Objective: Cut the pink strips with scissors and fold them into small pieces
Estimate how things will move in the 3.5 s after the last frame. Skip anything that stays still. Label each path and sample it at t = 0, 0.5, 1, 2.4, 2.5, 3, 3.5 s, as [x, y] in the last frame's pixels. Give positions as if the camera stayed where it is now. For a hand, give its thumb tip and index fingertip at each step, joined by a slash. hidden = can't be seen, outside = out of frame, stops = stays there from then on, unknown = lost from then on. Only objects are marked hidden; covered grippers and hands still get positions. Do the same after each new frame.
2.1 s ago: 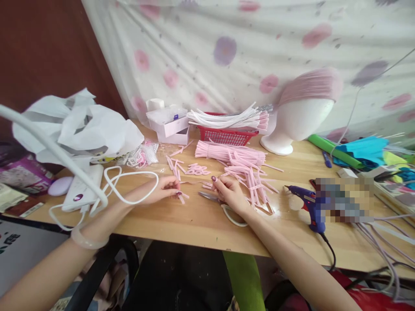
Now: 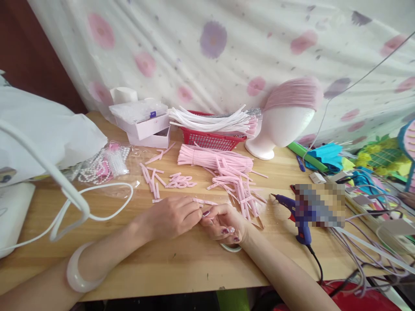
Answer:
short pink pipe cleaner strip: [204, 213] [198, 220] [206, 221] [199, 219] [199, 216] [205, 223] [199, 218]
left hand: [197, 214]/[195, 221] [192, 218]/[194, 232] [195, 220]/[193, 231] [198, 218]/[193, 235] [199, 216]/[193, 230] [194, 223]/[196, 237] [199, 214]/[191, 222]
right hand: [204, 215]/[207, 221] [204, 218]/[203, 229] [206, 220]/[207, 232] [203, 221]/[202, 236] [202, 223]/[206, 235] [207, 222]/[206, 236] [204, 227]/[216, 232]

